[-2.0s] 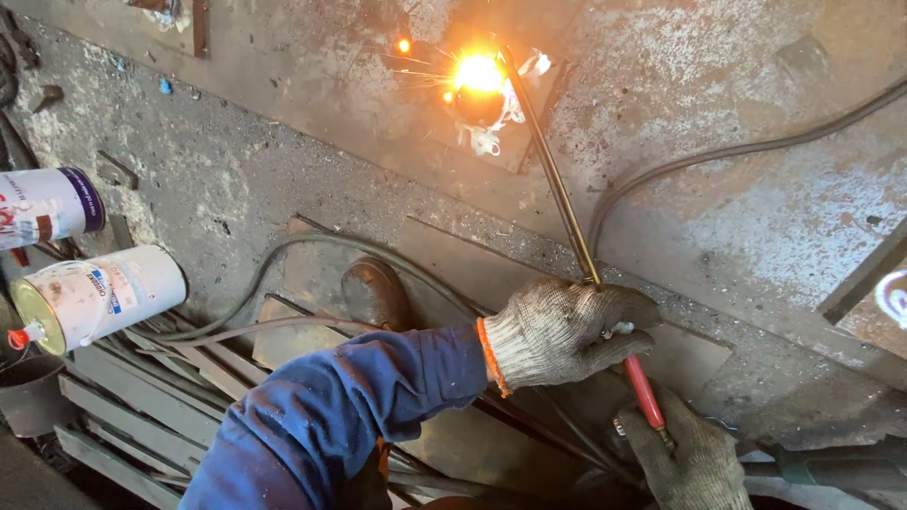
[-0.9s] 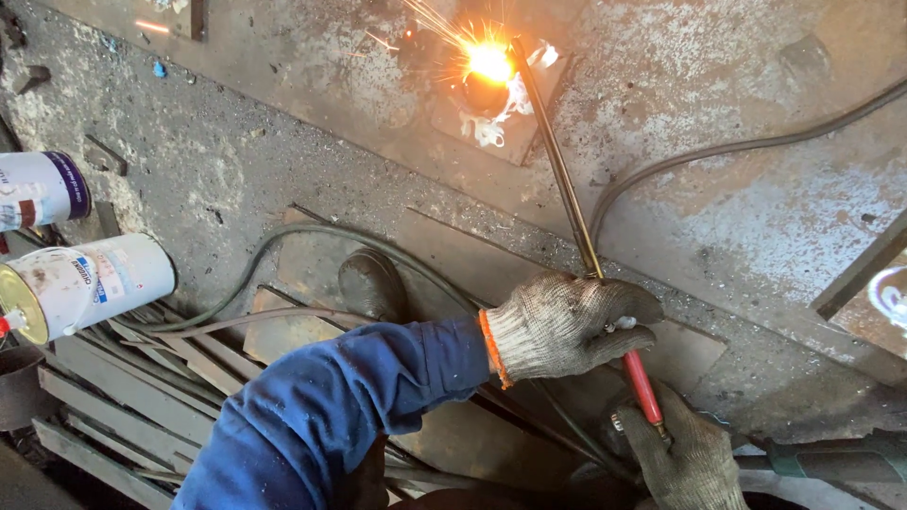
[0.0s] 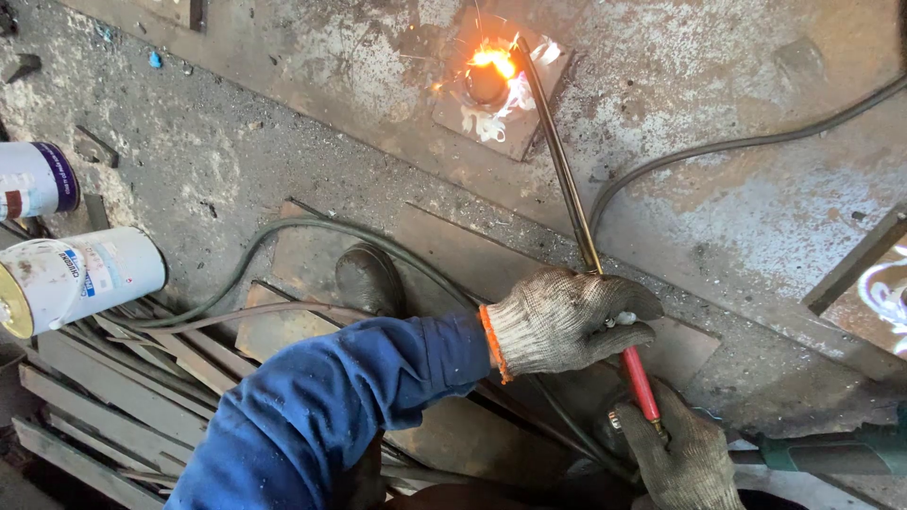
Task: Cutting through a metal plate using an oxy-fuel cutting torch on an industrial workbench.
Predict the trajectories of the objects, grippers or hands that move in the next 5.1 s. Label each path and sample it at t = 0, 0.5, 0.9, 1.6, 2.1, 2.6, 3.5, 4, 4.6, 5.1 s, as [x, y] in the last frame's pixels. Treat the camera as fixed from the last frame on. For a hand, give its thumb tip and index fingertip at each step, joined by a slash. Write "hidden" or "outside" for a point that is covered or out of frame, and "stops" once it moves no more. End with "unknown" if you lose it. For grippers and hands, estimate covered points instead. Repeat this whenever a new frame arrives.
oxy-fuel cutting torch with red handle: [584, 239] [586, 240] [589, 239] [593, 239] [613, 236] [640, 252] [698, 374] [588, 313] [593, 309] [586, 311]
left hand: [643, 341]/[652, 313] [642, 341]/[651, 314] [648, 344]/[655, 314] [653, 353]/[659, 317] [662, 374]/[675, 331] [638, 408]/[675, 397] outside/[686, 502] [599, 484]/[637, 454] [609, 464]/[632, 440] [586, 456]/[614, 436]
right hand: [621, 415]/[638, 378] [624, 417]/[642, 377] [622, 415]/[640, 379] [631, 422]/[644, 386] [639, 426]/[640, 399] [635, 448]/[647, 421] outside [521, 456]/[534, 436] [516, 435]/[524, 413] [499, 434]/[514, 419]

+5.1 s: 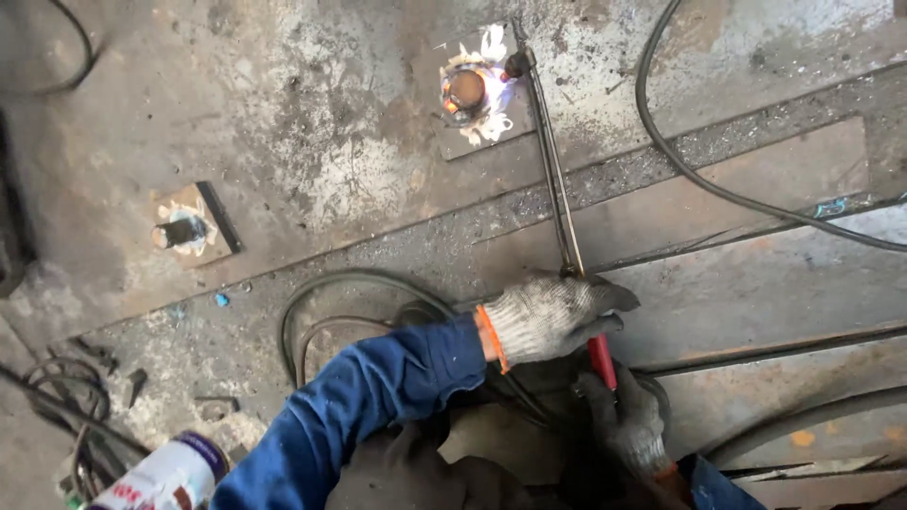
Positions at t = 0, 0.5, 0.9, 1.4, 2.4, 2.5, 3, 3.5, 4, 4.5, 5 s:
oxy-fuel cutting torch with red handle: [565, 238] [556, 240] [550, 244] [544, 245] stops
left hand: [613, 326]/[629, 301] [598, 327]/[620, 305] [594, 331]/[616, 309] [598, 328]/[614, 305] [598, 330]/[609, 303] [596, 330]/[608, 302] [594, 330]/[606, 303] [593, 327]/[610, 303] [592, 330]/[610, 306] [596, 333]/[607, 305] [596, 334]/[603, 303]
right hand: [587, 381]/[595, 364] [580, 384]/[589, 359] [571, 386]/[585, 367] stops

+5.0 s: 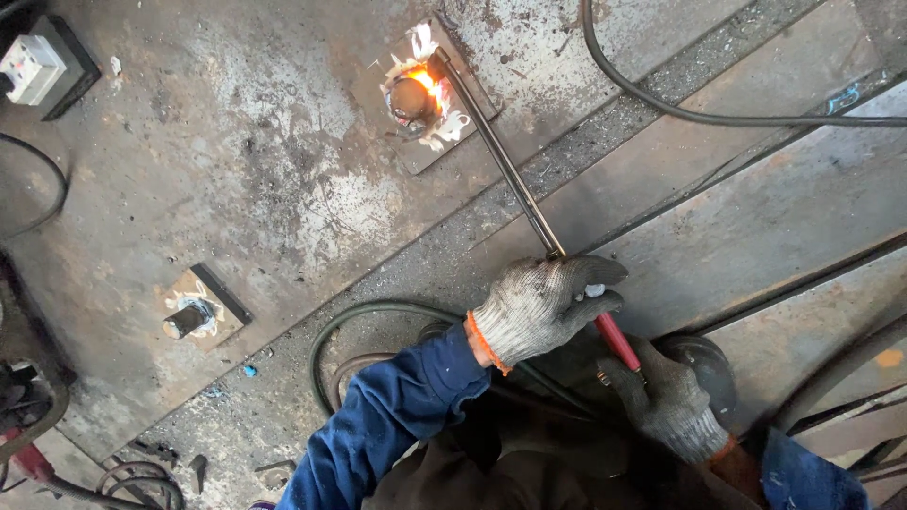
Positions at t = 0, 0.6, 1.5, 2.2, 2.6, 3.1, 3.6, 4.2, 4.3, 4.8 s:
left hand: [615, 309]/[616, 274] [607, 307]/[620, 276] [611, 303]/[617, 269] [612, 306]/[615, 271] [607, 310]/[617, 273] [578, 323]/[561, 302] [574, 310]/[588, 293] [574, 304]/[587, 283] [575, 306]/[587, 284] [581, 310]/[567, 278]

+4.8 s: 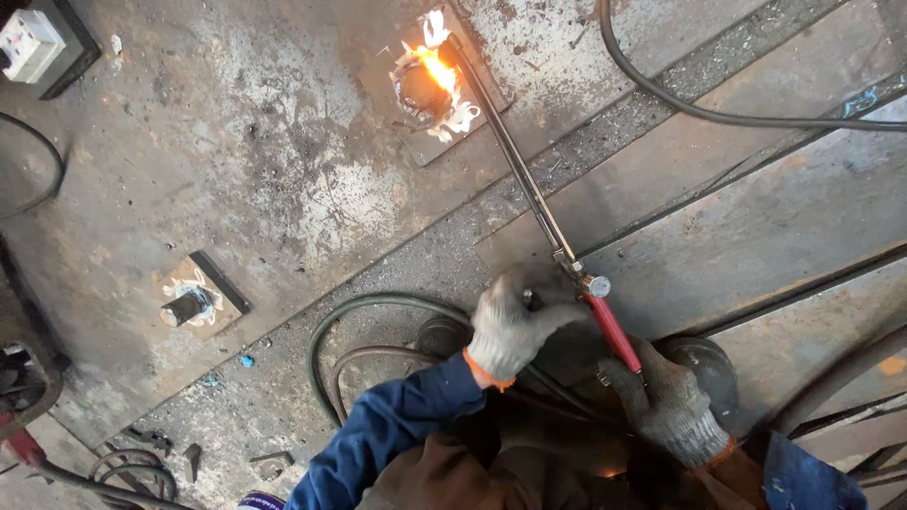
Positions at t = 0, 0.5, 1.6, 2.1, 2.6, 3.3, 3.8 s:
left hand: [583, 314]/[569, 281] [619, 310]/[615, 261] [623, 312]/[617, 262] [622, 311]/[614, 262] [624, 313]/[615, 264] [621, 312]/[613, 271] [615, 315]/[612, 276]
right hand: [607, 372]/[616, 337] [610, 369]/[621, 334] [612, 371]/[622, 335] [614, 371]/[624, 336] [619, 370]/[624, 342] [616, 374]/[622, 345] [618, 378]/[624, 354]

